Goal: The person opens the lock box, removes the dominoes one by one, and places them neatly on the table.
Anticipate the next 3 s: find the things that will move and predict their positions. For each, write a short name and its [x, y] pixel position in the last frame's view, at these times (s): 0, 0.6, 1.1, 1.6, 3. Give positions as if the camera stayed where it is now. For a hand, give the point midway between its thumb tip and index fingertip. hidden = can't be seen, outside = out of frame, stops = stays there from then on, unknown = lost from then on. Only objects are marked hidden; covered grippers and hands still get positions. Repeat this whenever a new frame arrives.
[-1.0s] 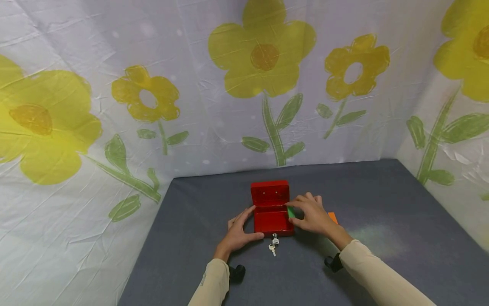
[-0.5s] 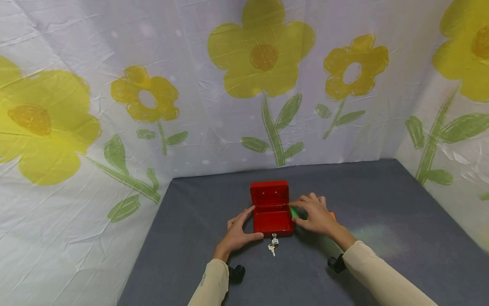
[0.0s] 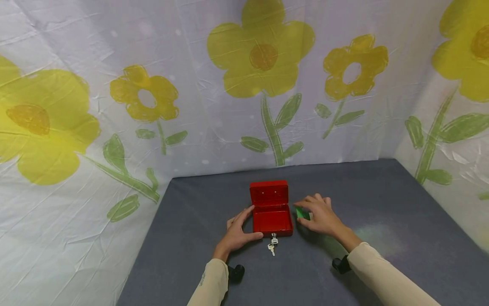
green domino: [301, 213] [310, 216] [324, 217] [335, 217] [339, 217]
right hand: [291, 211] [301, 213] [315, 214] [326, 215] [330, 216]

